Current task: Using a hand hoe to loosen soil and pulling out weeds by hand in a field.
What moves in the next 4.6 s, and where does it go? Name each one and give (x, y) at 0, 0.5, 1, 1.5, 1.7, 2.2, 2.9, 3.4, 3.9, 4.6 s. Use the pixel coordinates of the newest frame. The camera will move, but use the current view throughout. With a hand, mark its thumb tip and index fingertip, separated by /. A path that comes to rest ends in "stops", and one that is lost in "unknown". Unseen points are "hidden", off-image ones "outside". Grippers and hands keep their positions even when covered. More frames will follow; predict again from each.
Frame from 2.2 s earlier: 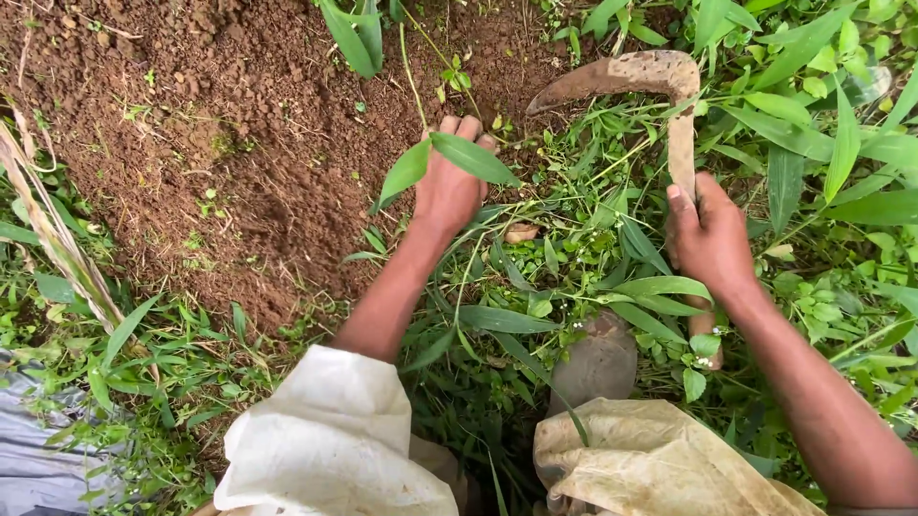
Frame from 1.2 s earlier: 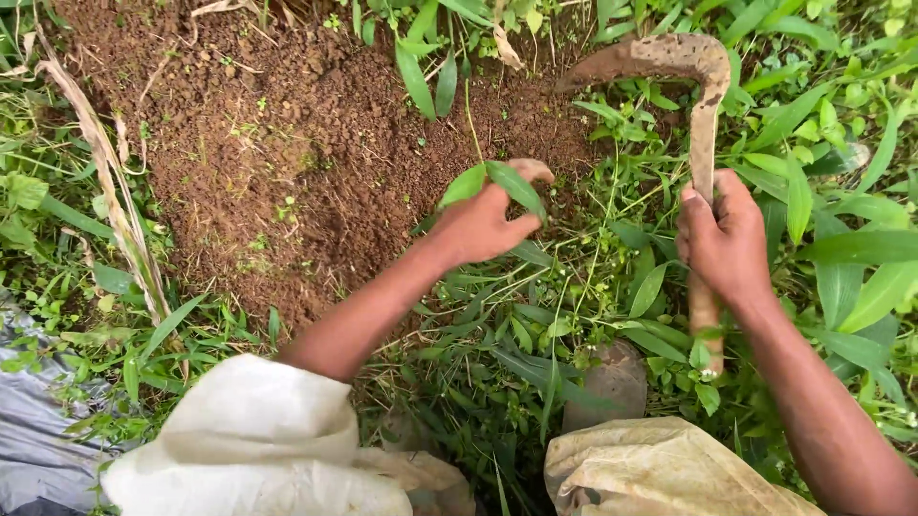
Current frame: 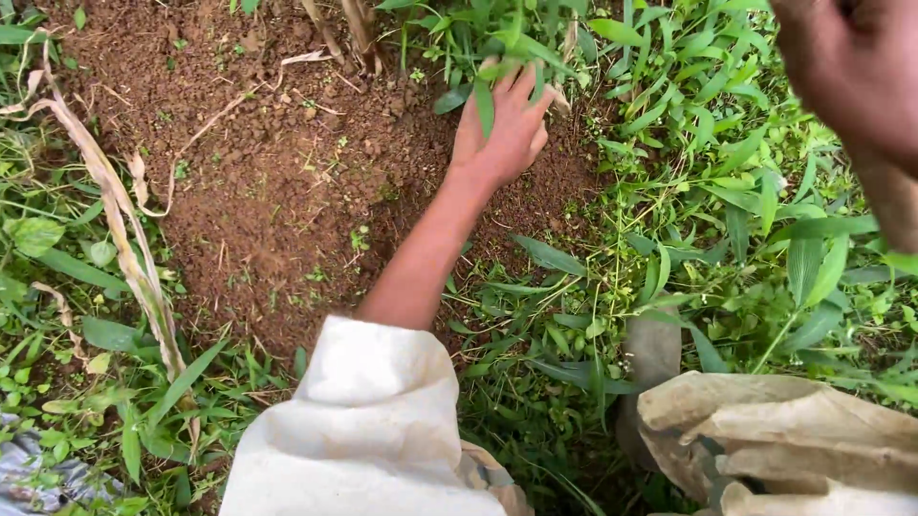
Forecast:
curved hand hoe with wooden handle: (882, 179) (770, 10) outside (616, 45) outside (701, 10) (630, 63) (630, 106) (638, 114) (633, 119)
bunch of leafy weeds: (495, 64) (463, 46) (450, 71) (437, 74) (441, 72) (437, 81) (445, 95) (456, 103) (452, 108) (445, 151)
left hand: (539, 125)/(545, 88) (508, 74)/outside (509, 77)/(456, 61) (463, 81)/(445, 48) (459, 96)/(445, 61) (469, 79)/(448, 107) (484, 95)/(472, 119) (485, 106)/(479, 124) (479, 123)/(467, 150) (457, 166)/(459, 169)
right hand: outside/(800, 41) (753, 49)/(768, 56) (665, 31)/(672, 36) (615, 79)/(612, 86) (704, 8)/(696, 25) (677, 51)/(671, 70) (623, 100)/(622, 113) (632, 133)/(622, 142) (637, 150)/(631, 160) (635, 158)/(637, 173)

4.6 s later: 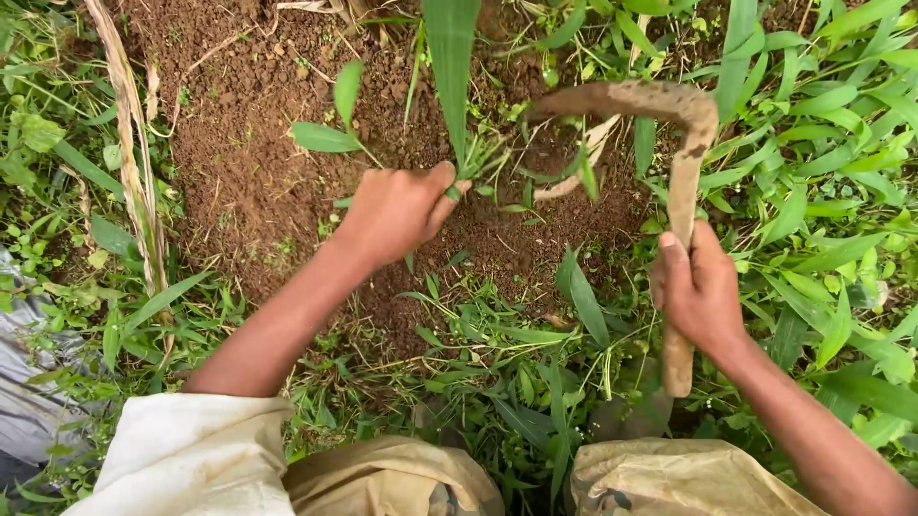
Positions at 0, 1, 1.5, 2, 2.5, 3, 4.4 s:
curved hand hoe with wooden handle: (683, 193) (725, 212) (732, 208) (770, 204) (724, 159) (658, 180) (641, 224)
bunch of leafy weeds: (430, 172) (461, 231) (487, 272) (512, 335) (518, 377) hidden hidden
left hand: (444, 190)/(447, 194) (480, 250)/(460, 262) (505, 293)/(477, 298) (521, 396)/(484, 373) (516, 426)/(480, 406) (493, 125)/(485, 67) (483, 206)/(481, 189)
right hand: (667, 242)/(663, 260) (709, 254)/(711, 272) (724, 251)/(721, 270) (739, 240)/(743, 265) (701, 204)/(699, 225) (644, 223)/(642, 241) (637, 258)/(627, 265)

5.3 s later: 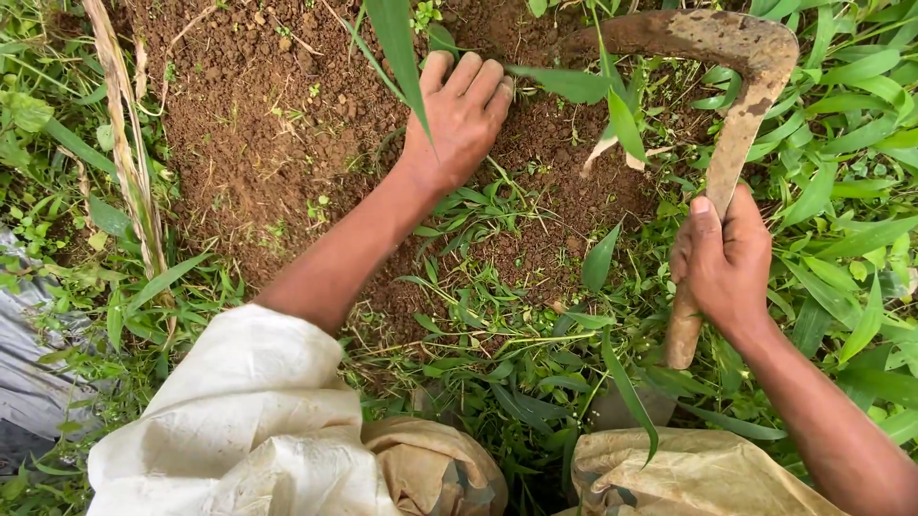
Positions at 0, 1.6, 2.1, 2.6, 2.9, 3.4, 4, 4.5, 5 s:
curved hand hoe with wooden handle: (726, 161) (610, 160) (666, 76) (594, 110) (611, 107) (645, 127) (610, 278) (767, 192) (875, 138)
clump of thin grassy weeds: (476, 212) (476, 212) (476, 212) (476, 212) (476, 212) (461, 235) (468, 288) (486, 288) (511, 265)
left hand: (502, 88)/(501, 80) (480, 151)/(463, 112) (381, 15)/outside unknown
right hand: (697, 201)/(703, 224) (598, 211)/(598, 226) (618, 113)/(613, 121) (588, 148)/(583, 162) (592, 152)/(589, 169) (629, 181)/(616, 183) (628, 307)/(617, 300) (742, 236)/(743, 259) (843, 168)/(844, 200)

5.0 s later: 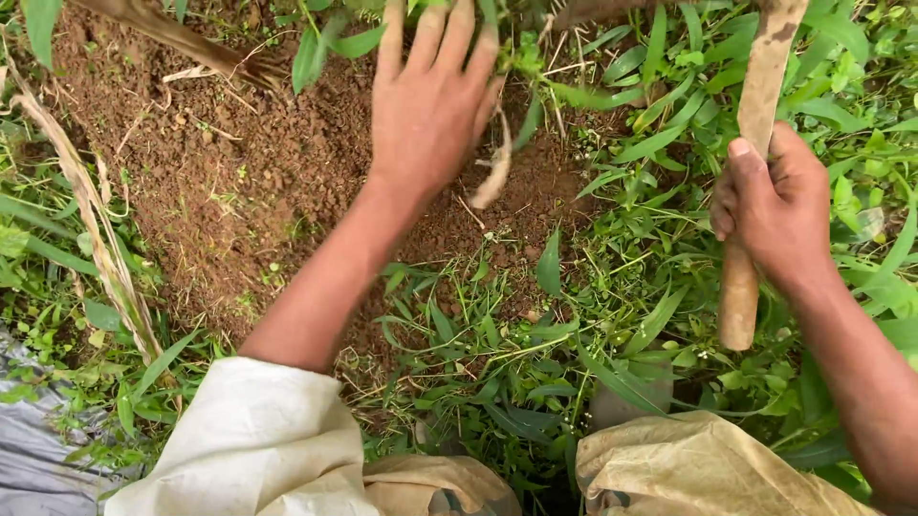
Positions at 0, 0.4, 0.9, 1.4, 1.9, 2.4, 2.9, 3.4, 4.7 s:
curved hand hoe with wooden handle: (757, 107) (652, 151) (594, 239) (665, 116) (609, 147) (792, 90) (688, 118) (672, 141) (894, 26)
small broad-leaved weed shoot: hidden (526, 72) (512, 80) (514, 63) (496, 83) (464, 150) (448, 189) (446, 202) hidden
left hand: (510, 85)/(499, 16) (446, 81)/(471, 62) (427, 81)/(457, 74) (453, 74)/(462, 72) (431, 102)/(445, 96) (436, 140)/(416, 130) (435, 129)/(422, 119) (443, 146)/(441, 108) (638, 127)/(663, 67)
right hand: (737, 141)/(747, 171) (643, 189)/(641, 208) (614, 262)/(611, 271) (631, 167)/(630, 181) (604, 197)/(601, 208) (729, 129)/(717, 143) (684, 154)/(678, 173) (672, 182)/(670, 198) (867, 98)/(869, 126)

